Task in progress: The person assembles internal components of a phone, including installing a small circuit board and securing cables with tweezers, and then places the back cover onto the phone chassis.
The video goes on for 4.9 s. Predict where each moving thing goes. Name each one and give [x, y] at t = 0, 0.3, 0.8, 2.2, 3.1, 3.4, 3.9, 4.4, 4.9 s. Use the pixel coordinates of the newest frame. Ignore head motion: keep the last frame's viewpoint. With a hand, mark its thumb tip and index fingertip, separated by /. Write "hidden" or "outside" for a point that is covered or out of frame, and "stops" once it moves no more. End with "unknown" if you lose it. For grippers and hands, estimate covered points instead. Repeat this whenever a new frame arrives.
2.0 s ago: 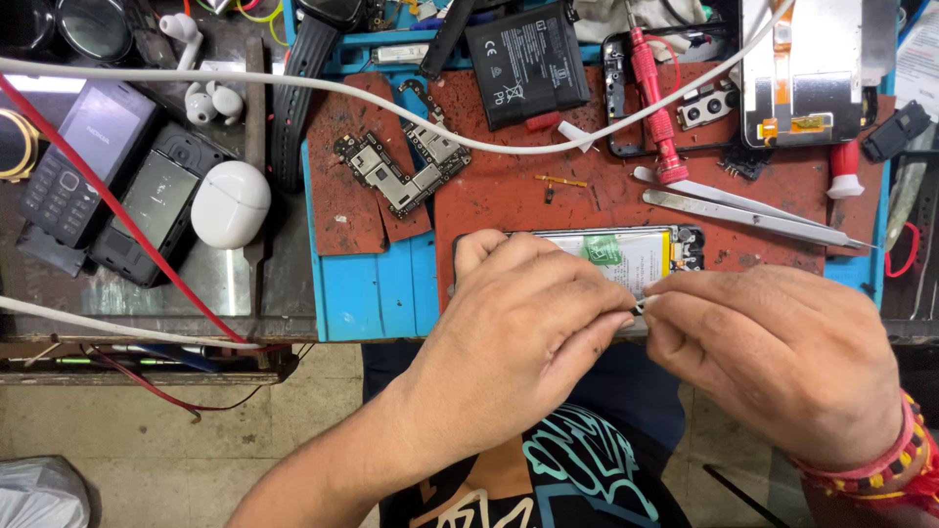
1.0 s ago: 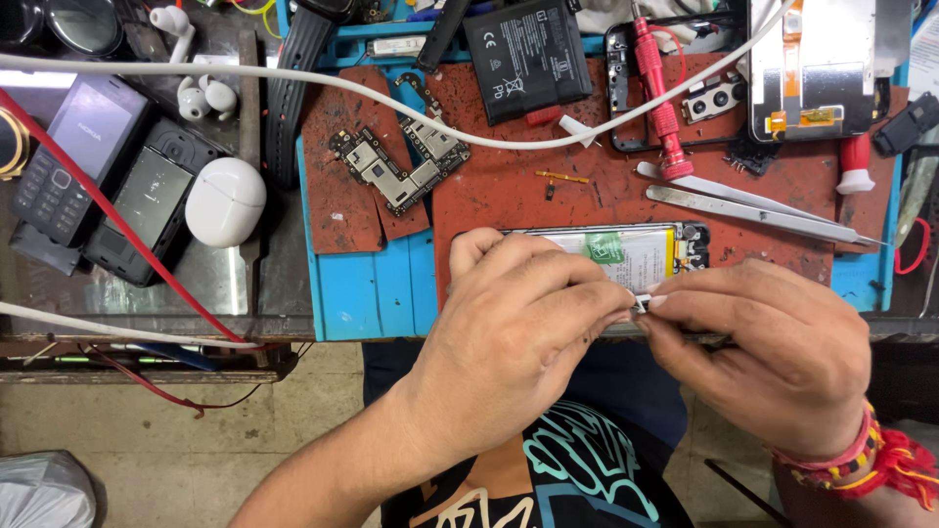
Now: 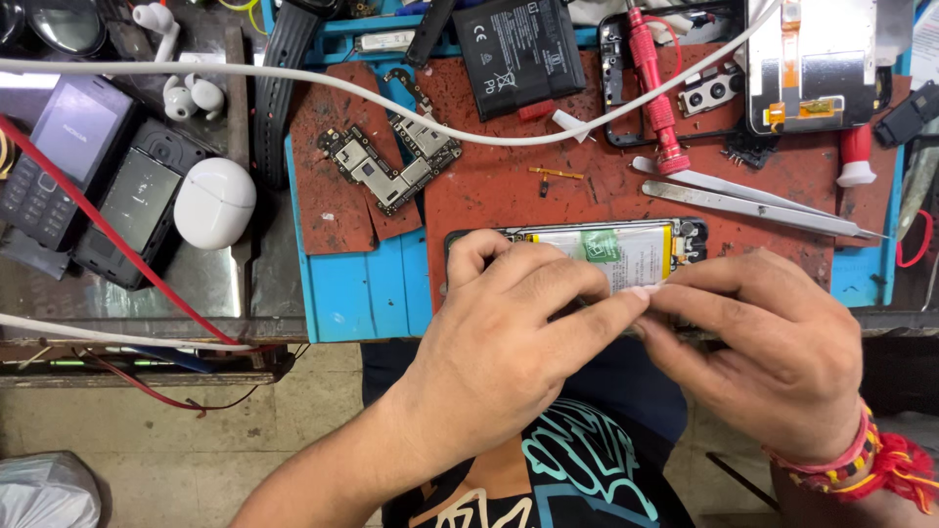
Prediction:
small green circuit board: hidden hidden [636, 308] [669, 358] [682, 356] [702, 362] [709, 401] [706, 401] [700, 280]
left hand: [591, 330]/[640, 301] [589, 330]/[628, 303] [594, 333]/[634, 284] [629, 386]/[657, 332] [650, 354]/[686, 252] [667, 347]/[706, 249] [686, 384]/[723, 279] [718, 376]/[688, 289] [672, 309]/[725, 232]
right hand: [645, 318]/[659, 288] [644, 315]/[652, 285] [641, 318]/[664, 286] [664, 374]/[684, 315] [698, 374]/[711, 349] [690, 371]/[747, 329] [718, 443]/[715, 369] [699, 439]/[701, 340] [706, 330]/[719, 235]

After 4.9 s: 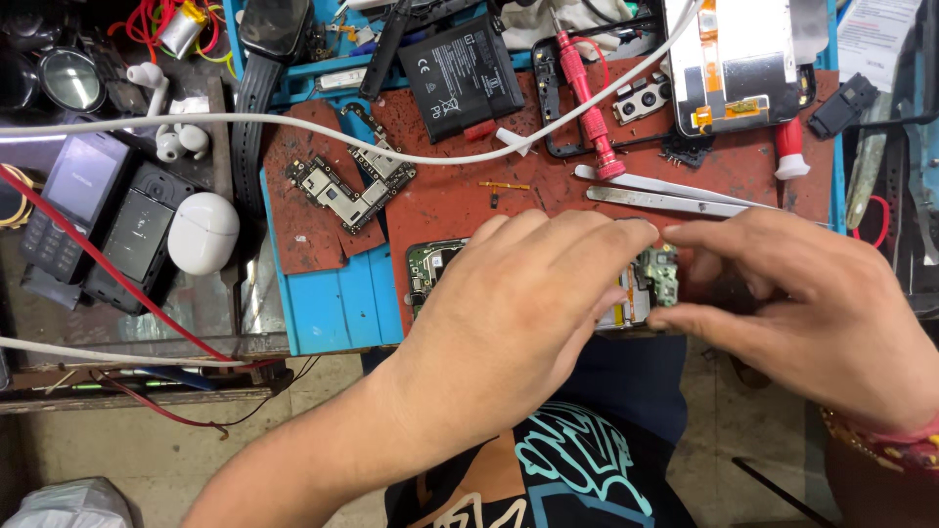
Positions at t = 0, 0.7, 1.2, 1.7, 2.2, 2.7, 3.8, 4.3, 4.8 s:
small green circuit board: [660, 274] [678, 259] [651, 271] [644, 264] [641, 263] [640, 262] [633, 251] stops
left hand: [612, 303]/[644, 227] [624, 294]/[623, 272] [609, 299]/[598, 278] [599, 294]/[590, 282] [594, 293]/[589, 287] [594, 293]/[591, 285] [605, 310]/[607, 273] [620, 354]/[635, 262] [621, 346]/[631, 269]
right hand: [671, 323]/[674, 229] [683, 308]/[688, 212] [654, 316]/[659, 227] [642, 307]/[642, 216] [646, 314]/[648, 216] [646, 300]/[639, 217] [655, 297]/[651, 227] [688, 280]/[683, 243] [679, 280]/[656, 234]

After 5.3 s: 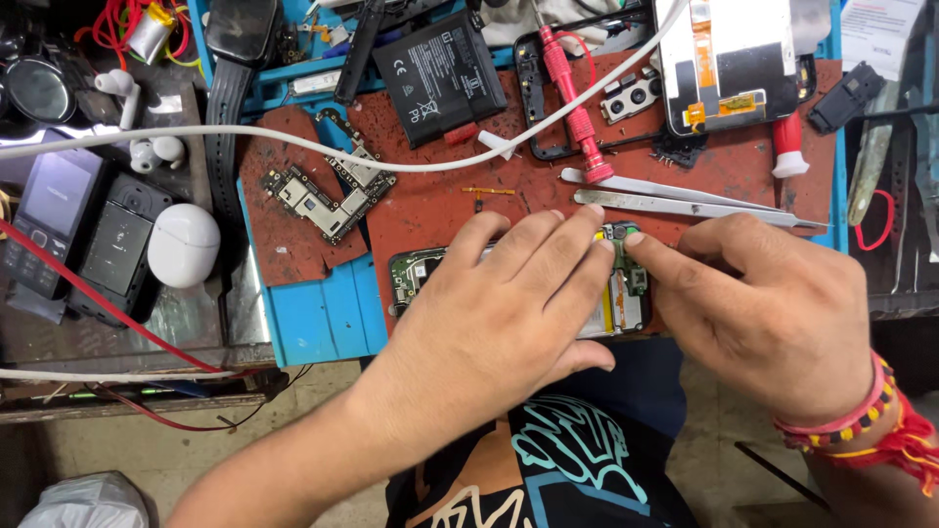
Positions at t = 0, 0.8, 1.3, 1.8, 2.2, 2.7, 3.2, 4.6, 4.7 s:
left hand: [601, 372]/[602, 245] [568, 375]/[582, 243] [582, 368]/[591, 236] [593, 358]/[592, 253] [581, 376]/[597, 250] [594, 385]/[618, 256] [592, 382]/[625, 266] [601, 386]/[613, 258] [605, 384]/[617, 260]
right hand: [668, 279]/[634, 237] [665, 271]/[634, 237] [665, 272]/[633, 236] [660, 274]/[640, 244] [669, 269]/[650, 234] [692, 286]/[692, 260] [658, 314]/[660, 282] [659, 293]/[640, 245] [676, 293]/[655, 249]

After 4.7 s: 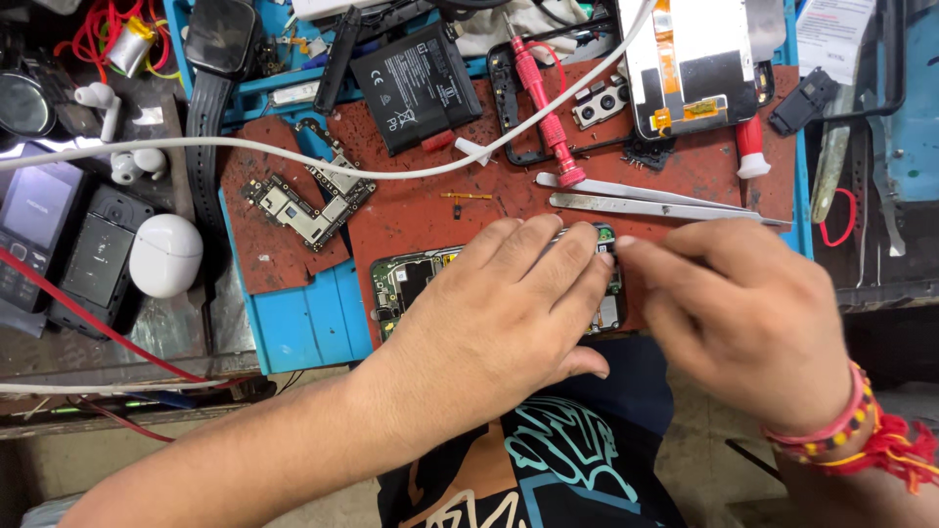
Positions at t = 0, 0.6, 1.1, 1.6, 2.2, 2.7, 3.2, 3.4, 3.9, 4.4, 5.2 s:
metal tweezers: [657, 208] [657, 208] [657, 208] [688, 217] [770, 243] [748, 407] [687, 408] stops
left hand: [593, 379]/[599, 258] [608, 379]/[597, 256] [617, 358]/[621, 237] [573, 304]/[608, 256] [580, 294]/[606, 254] [577, 288]/[596, 249] [570, 307]/[590, 274] [577, 317]/[594, 276] [586, 295]/[598, 269] [603, 269]/[605, 249] [605, 269]/[604, 252]
right hand: [659, 289]/[635, 246] [734, 258]/[728, 239] [845, 240]/[859, 215] [752, 234]/[762, 194] [837, 299]/[848, 248] [650, 341]/[679, 335] [620, 341]/[631, 334] [620, 341]/[630, 332] [617, 336]/[631, 327] [619, 331]/[635, 323] [622, 329]/[635, 317]

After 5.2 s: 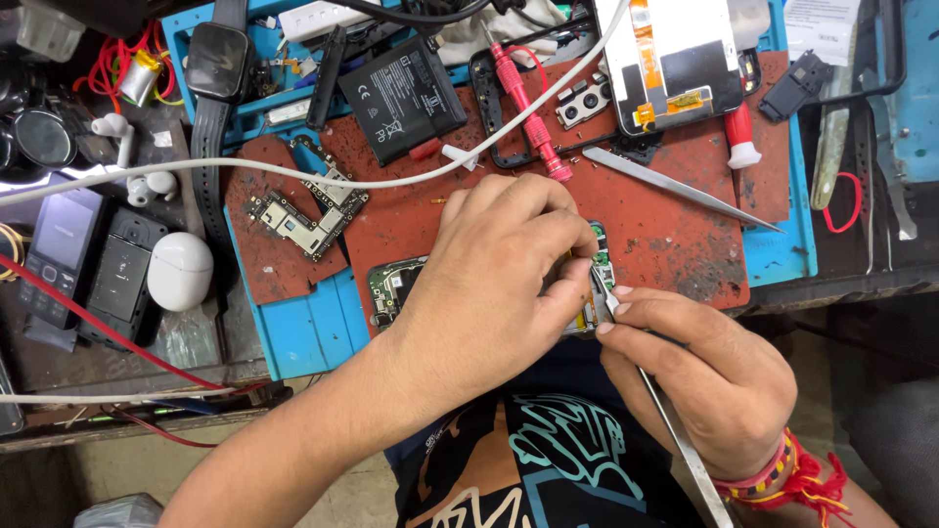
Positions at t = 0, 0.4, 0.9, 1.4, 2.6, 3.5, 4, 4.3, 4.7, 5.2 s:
metal tweezers: [663, 408] [665, 406] [690, 399] [663, 375] [692, 337] [688, 341] [679, 344] [692, 342] [690, 341] [700, 341]
right hand: [605, 333]/[614, 321] [603, 330]/[612, 319] [639, 323]/[641, 314] [637, 298]/[612, 266] [652, 296]/[614, 273] [634, 293]/[608, 270] [646, 303]/[607, 271] [641, 289]/[610, 266] [643, 296]/[613, 267] [649, 292]/[624, 264]

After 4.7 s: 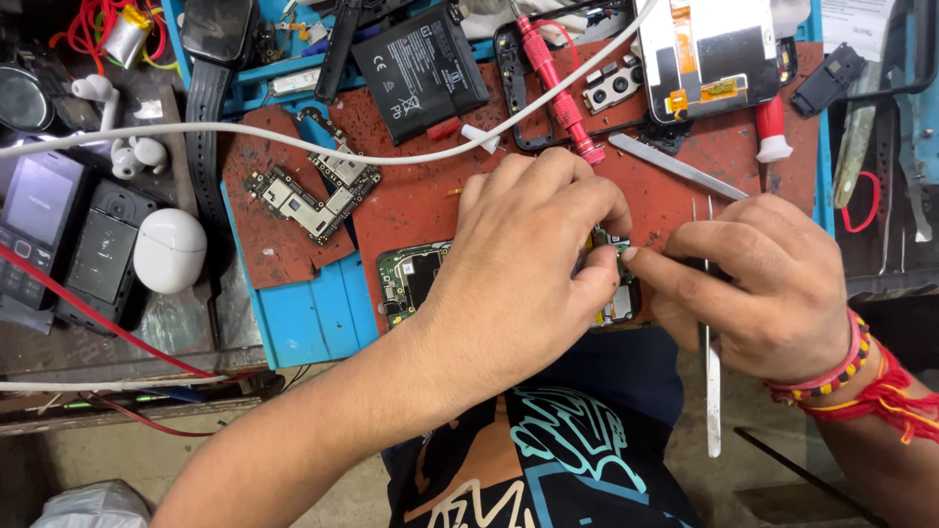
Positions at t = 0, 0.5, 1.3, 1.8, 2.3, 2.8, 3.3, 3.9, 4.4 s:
small green circuit board: [622, 257] [623, 256] [620, 254] [619, 251] [619, 247] [618, 250] [618, 247] [601, 246] [601, 246]
metal tweezers: [710, 331] [720, 332] [709, 327] [691, 333] [692, 335] [703, 334] [700, 331] [755, 336] [777, 337]
left hand: [604, 259]/[611, 234] [607, 258]/[608, 235] [606, 254]/[608, 231] [602, 252]/[604, 222] [607, 250]/[606, 222] [592, 249]/[604, 216] [566, 242]/[604, 212] [605, 357]/[619, 271] [594, 359]/[613, 269]
right hand: [660, 286]/[635, 256] [666, 283]/[645, 253] [652, 285]/[632, 256] [652, 279]/[630, 250] [656, 271]/[629, 247] [661, 285]/[631, 255] [658, 276]/[633, 255] [714, 256]/[694, 240] [742, 255]/[722, 244]

